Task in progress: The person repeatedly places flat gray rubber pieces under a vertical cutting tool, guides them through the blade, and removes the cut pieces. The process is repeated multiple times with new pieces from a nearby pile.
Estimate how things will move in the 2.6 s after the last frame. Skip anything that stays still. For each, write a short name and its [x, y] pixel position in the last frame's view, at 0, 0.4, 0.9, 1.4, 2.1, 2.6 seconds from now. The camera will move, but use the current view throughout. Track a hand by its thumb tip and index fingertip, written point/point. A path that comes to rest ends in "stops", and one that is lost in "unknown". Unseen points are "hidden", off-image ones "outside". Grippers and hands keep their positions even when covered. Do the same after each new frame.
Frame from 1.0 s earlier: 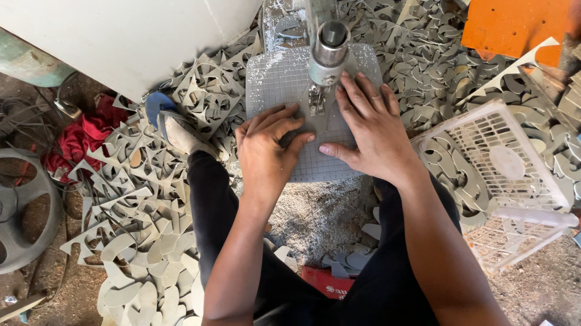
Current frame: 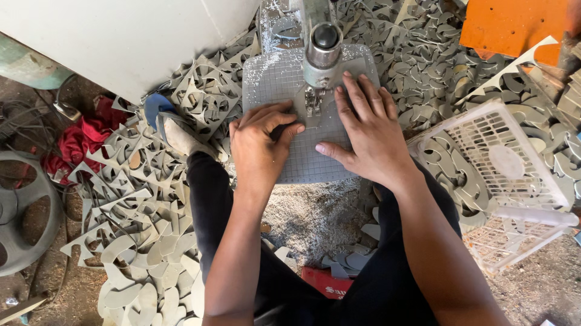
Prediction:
flat gray rubber piece: [325, 102] [325, 96] [325, 93] [327, 90] [327, 81] [322, 82]
left hand: [303, 128]/[296, 119] [303, 123]/[294, 114] [303, 120]/[293, 109] [302, 117]/[296, 101] [301, 101]/[302, 80] [278, 126]/[267, 110]
right hand: [318, 148]/[343, 91] [317, 144]/[343, 89] [317, 143]/[344, 90] [317, 140]/[343, 88] [317, 138]/[337, 93] [344, 131]/[374, 81]

